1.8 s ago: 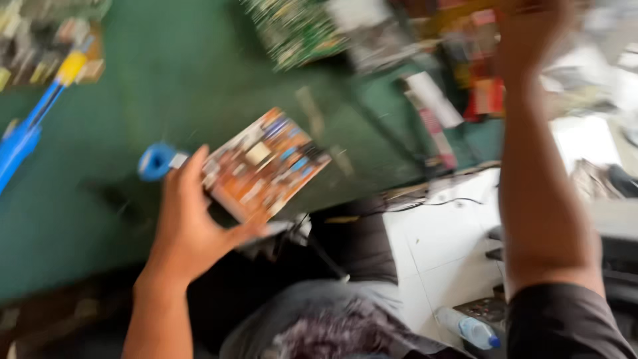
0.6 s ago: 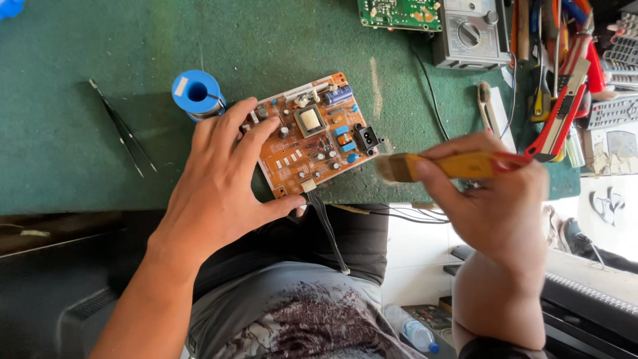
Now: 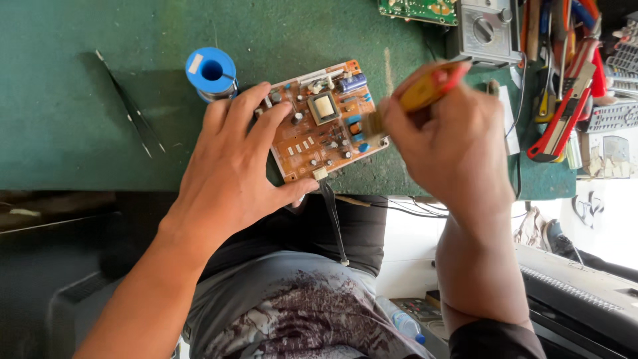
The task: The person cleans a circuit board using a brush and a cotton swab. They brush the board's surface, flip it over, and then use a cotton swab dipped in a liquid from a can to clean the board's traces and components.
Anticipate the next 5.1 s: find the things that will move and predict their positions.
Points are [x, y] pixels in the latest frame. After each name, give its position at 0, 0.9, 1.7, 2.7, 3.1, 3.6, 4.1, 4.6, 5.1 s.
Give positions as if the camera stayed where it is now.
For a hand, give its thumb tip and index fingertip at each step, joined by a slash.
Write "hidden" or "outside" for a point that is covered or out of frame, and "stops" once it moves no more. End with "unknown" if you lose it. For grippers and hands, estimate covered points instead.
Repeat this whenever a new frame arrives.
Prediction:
yellow brush with red tip: [414, 97] [454, 169] [438, 112] [432, 96] [441, 94] [480, 82] [423, 83] [403, 69] [406, 73]
right hand: [387, 105]/[409, 118] [436, 178]/[431, 180] [414, 127]/[425, 131] [408, 110]/[421, 106] [407, 107]/[426, 105] [447, 101]/[450, 89] [410, 108]/[404, 101] [387, 95]/[389, 81] [381, 103]/[385, 88]

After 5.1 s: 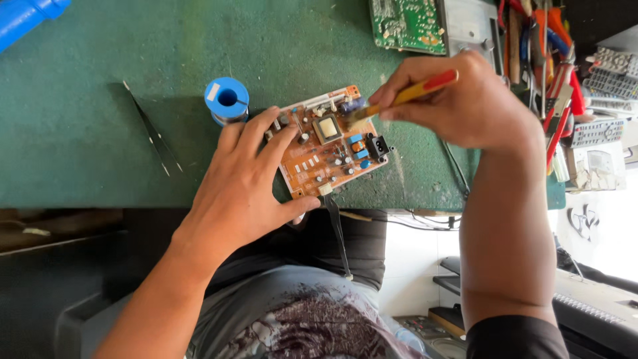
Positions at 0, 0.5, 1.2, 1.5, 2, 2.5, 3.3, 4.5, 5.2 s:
yellow brush with red tip: [402, 98] [409, 107] [411, 95] [418, 97] [351, 152] [334, 174] [332, 160] [317, 210] [359, 174]
left hand: [316, 206]/[295, 131] [316, 207]/[297, 130] [315, 206]/[293, 130] [315, 206]/[295, 131] [316, 211]/[292, 136] [316, 217]/[286, 124] [311, 220]/[276, 111] [310, 219]/[281, 116] [310, 217]/[281, 117]
right hand: [380, 124]/[383, 110] [387, 133]/[390, 119] [394, 116]/[399, 109] [396, 116]/[401, 106] [347, 160]/[334, 158] [330, 179]/[315, 182] [299, 187]/[320, 184] [312, 218]/[307, 208] [324, 194]/[351, 193]

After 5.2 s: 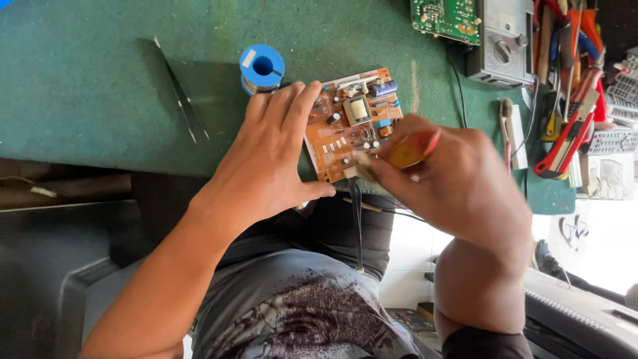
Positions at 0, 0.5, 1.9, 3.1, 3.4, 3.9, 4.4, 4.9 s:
yellow brush with red tip: [399, 156] [399, 146] [434, 107] [416, 138] [430, 124] [444, 118] [446, 135] [419, 151]
right hand: [361, 174]/[386, 176] [372, 154]/[384, 156] [401, 116]/[416, 122] [421, 133]/[397, 143] [419, 129]/[409, 126] [419, 133]/[433, 137] [410, 143]/[429, 139] [391, 161]/[405, 169]

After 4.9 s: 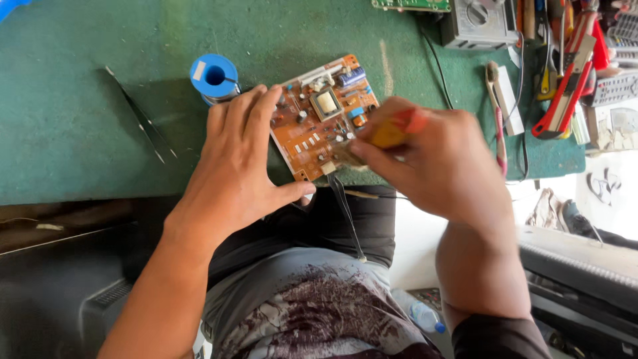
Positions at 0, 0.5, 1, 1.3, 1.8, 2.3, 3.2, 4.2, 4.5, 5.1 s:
yellow brush with red tip: [384, 136] [400, 195] [487, 114] [447, 96] [442, 78] [431, 76] [435, 58] [448, 117] [432, 110] [405, 157]
left hand: [312, 194]/[280, 96] [311, 193]/[277, 94] [315, 191]/[304, 106] [322, 186]/[312, 114] [320, 184]/[310, 113] [320, 184]/[311, 114] [321, 183]/[313, 115] [323, 183]/[314, 114] [324, 184]/[314, 114] [323, 186]/[304, 97]
right hand: [356, 150]/[374, 156] [406, 221]/[376, 210] [463, 124]/[473, 109] [415, 105]/[424, 103] [412, 102]/[419, 103] [392, 101]/[414, 96] [411, 88]/[422, 82] [416, 114]/[423, 116] [407, 123]/[419, 131] [376, 174]/[380, 164]

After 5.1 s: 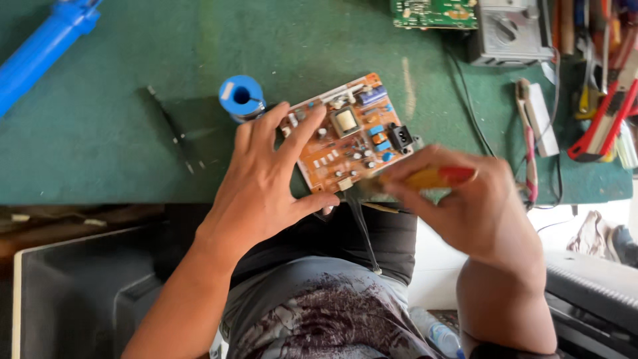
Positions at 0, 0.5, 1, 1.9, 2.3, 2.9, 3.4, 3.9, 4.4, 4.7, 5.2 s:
yellow brush with red tip: [417, 179] [332, 172] [331, 104] [370, 23] [425, 9] [338, 86] [339, 94] [411, 92] [445, 99] [423, 118] [425, 105]
left hand: [337, 202]/[320, 118] [331, 211]/[285, 98] [333, 208]/[286, 96] [333, 210]/[284, 99] [330, 210]/[287, 101] [330, 211]/[289, 103] [330, 208]/[290, 102] [328, 206]/[288, 104] [328, 206]/[296, 106] [330, 205]/[303, 108] [335, 208]/[308, 111]
right hand: [387, 195]/[392, 185] [311, 196]/[321, 197] [325, 128]/[319, 121] [368, 68]/[368, 59] [417, 39]/[420, 39] [330, 115]/[327, 107] [322, 115]/[338, 111] [392, 110]/[390, 104] [419, 119]/[430, 108] [400, 135]/[401, 125] [406, 121]/[406, 115]

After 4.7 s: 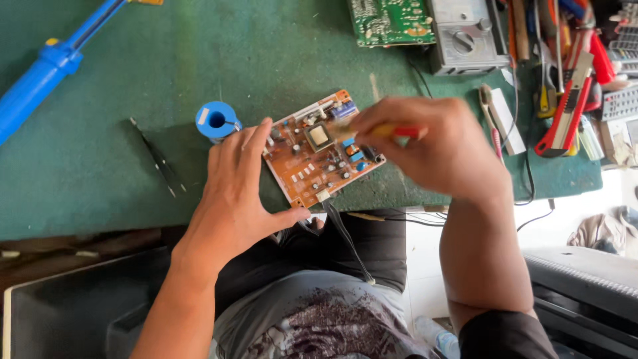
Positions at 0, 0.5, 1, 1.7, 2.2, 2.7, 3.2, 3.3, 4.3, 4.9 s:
orange circuit board: [318, 150] [321, 152] [319, 159] [319, 156] [347, 175] [338, 159] [327, 151] [325, 150] [318, 146] [317, 142]
yellow brush with red tip: [377, 131] [381, 118] [478, 103] [427, 175] [577, 209] [516, 98] [446, 154] [466, 121] [414, 176] [443, 129]
left hand: [308, 219]/[271, 130] [313, 222]/[276, 132] [314, 228]/[280, 137] [303, 221]/[312, 208] [315, 217]/[358, 231] [309, 204]/[342, 211] [304, 209]/[323, 194] [300, 210]/[315, 185] [302, 210]/[309, 173] [304, 214]/[298, 165]
right hand: [359, 147]/[357, 138] [366, 134]/[365, 128] [447, 107]/[463, 98] [394, 182]/[407, 177] outside/[493, 207] [477, 110]/[486, 99] [424, 166]/[425, 155] [442, 130]/[452, 121] [392, 177]/[404, 175] [418, 135]/[430, 134]

